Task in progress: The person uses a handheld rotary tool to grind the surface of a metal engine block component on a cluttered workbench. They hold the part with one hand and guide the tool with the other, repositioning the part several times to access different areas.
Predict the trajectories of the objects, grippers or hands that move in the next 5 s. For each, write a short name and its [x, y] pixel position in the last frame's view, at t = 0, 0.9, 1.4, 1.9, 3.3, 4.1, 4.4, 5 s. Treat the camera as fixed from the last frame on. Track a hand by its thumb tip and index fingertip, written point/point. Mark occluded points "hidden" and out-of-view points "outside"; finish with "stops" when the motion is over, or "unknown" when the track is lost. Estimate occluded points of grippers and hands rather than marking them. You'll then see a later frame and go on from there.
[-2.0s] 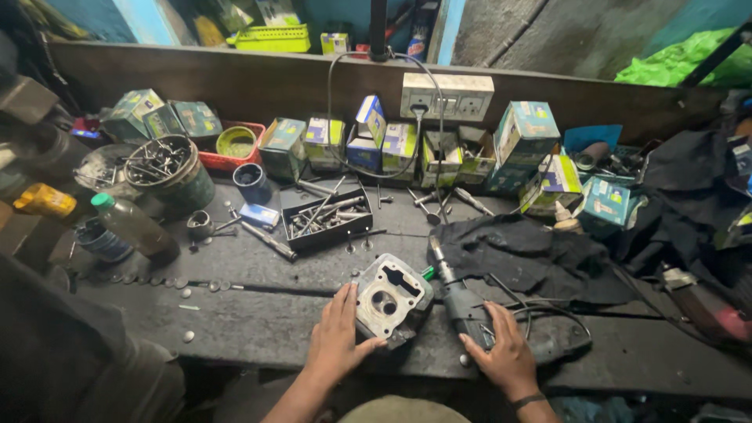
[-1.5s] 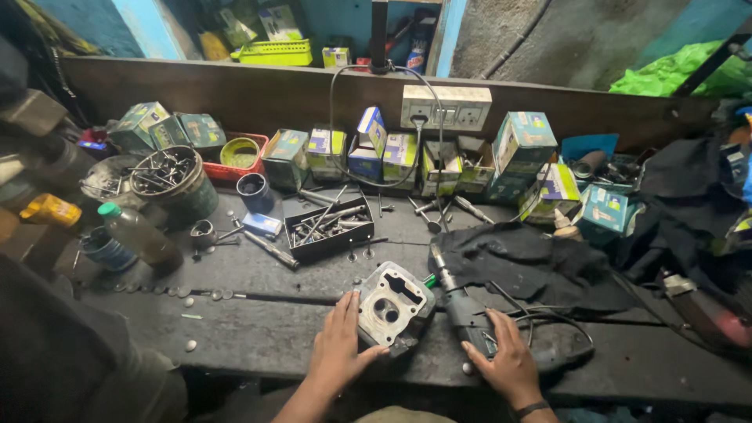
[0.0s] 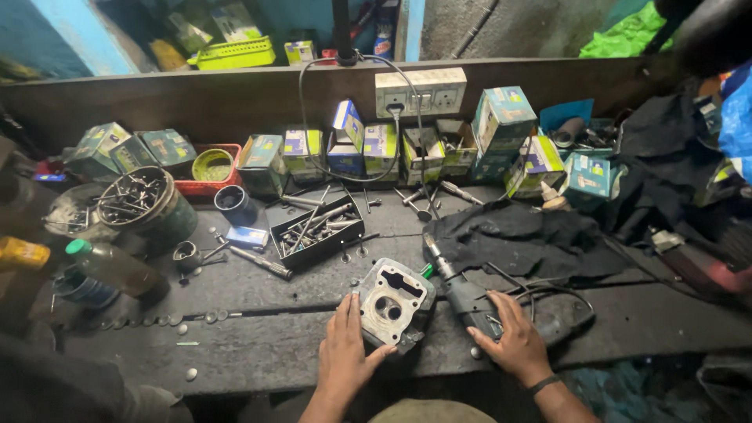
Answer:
grey corded rotary tool: [470, 301] [470, 301] [470, 301] [476, 307] [472, 329] [450, 313] [439, 304] [405, 255]
right hand: [472, 330]/[491, 291] [471, 331]/[490, 292] [481, 358]/[495, 295] [514, 363]/[500, 297] [520, 375]/[503, 312] [500, 343]/[477, 286] [479, 341]/[465, 279] [423, 280]/[443, 236]

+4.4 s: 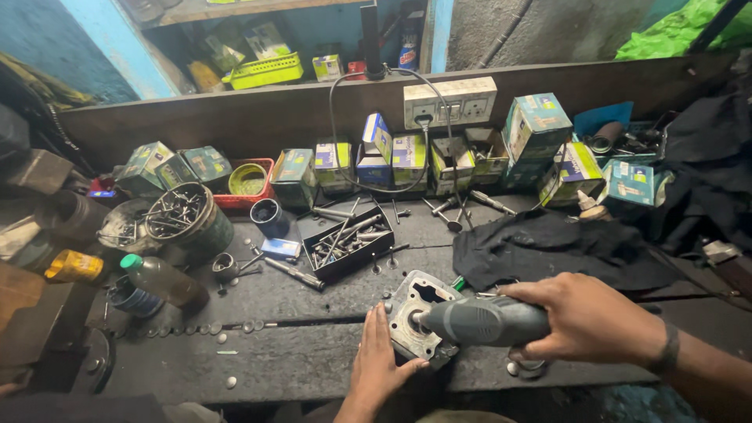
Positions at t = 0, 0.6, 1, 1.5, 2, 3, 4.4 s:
grey corded rotary tool: [476, 321] [436, 273] [423, 257] [457, 346] [481, 282] [494, 331] [479, 282]
right hand: [517, 358]/[500, 293] [458, 295]/[476, 249] [431, 264]/[449, 224] [494, 390]/[497, 330] [517, 296]/[512, 265] [534, 364]/[526, 317] [512, 300]/[510, 261]

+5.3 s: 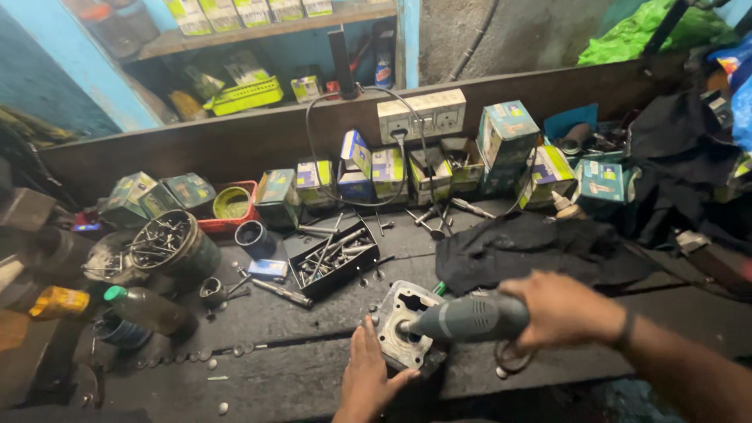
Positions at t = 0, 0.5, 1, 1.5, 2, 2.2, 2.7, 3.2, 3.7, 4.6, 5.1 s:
metal engine cylinder head: [411, 329] [411, 332] [418, 334] [411, 346] [414, 349] [422, 359] [422, 362] [422, 360] [421, 364] [422, 362] [423, 358]
grey corded rotary tool: [466, 320] [507, 364] [506, 389] [498, 403] [460, 335] [433, 311] [434, 303] [405, 299] [424, 313] [422, 299] [470, 300]
left hand: [417, 375]/[362, 315] [436, 380]/[364, 332] [409, 389]/[388, 299] [403, 365]/[360, 331] [390, 309]/[395, 295] [378, 328]/[376, 312] [383, 339]/[387, 317] [384, 340]/[384, 323] stops
right hand: [516, 351]/[498, 300] [546, 416]/[537, 348] outside/[555, 373] outside/[547, 388] [497, 370]/[486, 318] [457, 342]/[456, 289] [459, 326]/[460, 276] [422, 319]/[420, 266] [457, 337]/[446, 285] [454, 317]/[448, 268] [497, 317]/[497, 268]

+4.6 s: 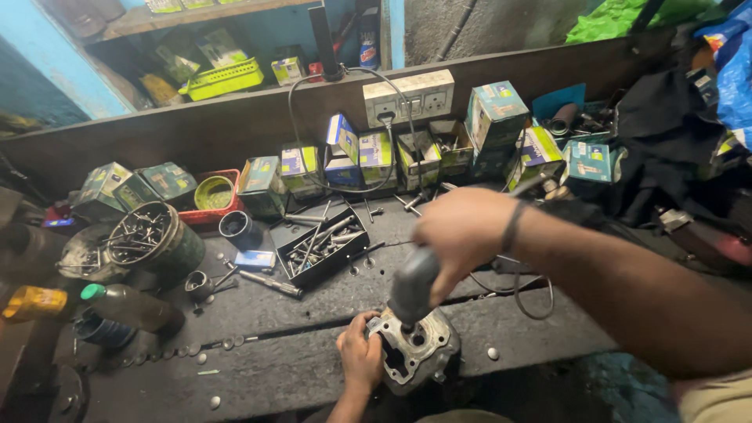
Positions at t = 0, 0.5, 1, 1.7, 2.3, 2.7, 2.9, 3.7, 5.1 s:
metal engine cylinder head: [415, 347] [416, 342] [410, 333] [394, 297] [397, 298] [393, 303] stops
grey corded rotary tool: [414, 286] [461, 284] [436, 363] [428, 251] [393, 226] [449, 309] [451, 265] [443, 241] [461, 284]
left hand: [377, 330]/[375, 310] [378, 329]/[376, 310] [377, 332]/[374, 311] [362, 276]/[360, 262] [366, 282]/[368, 267] [367, 293]/[370, 277] [366, 296]/[368, 282] stops
right hand: [446, 303]/[439, 253] [488, 300]/[487, 251] [477, 378]/[462, 341] [443, 271]/[470, 237] [397, 237]/[429, 205] [485, 336]/[470, 282] [486, 283]/[474, 243] [461, 232]/[491, 242] [490, 310]/[495, 279]

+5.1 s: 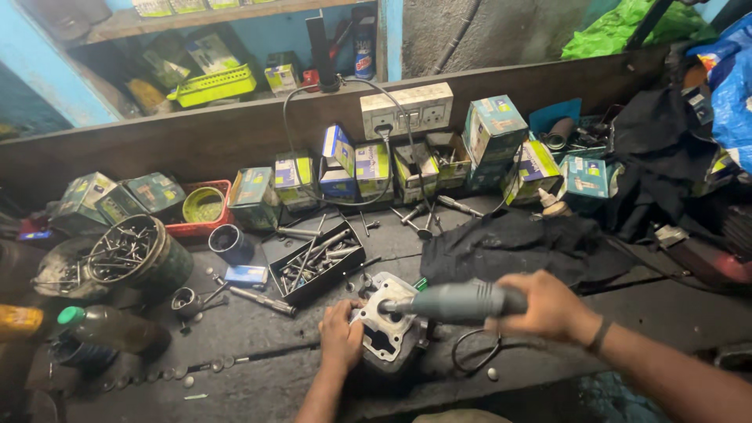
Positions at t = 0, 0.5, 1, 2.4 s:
grey corded rotary tool: [461, 302] [346, 293] [445, 277] [380, 351]
right hand: [490, 330]/[494, 296] [368, 318]/[386, 285] [463, 289]/[482, 263] [396, 390]/[412, 350]

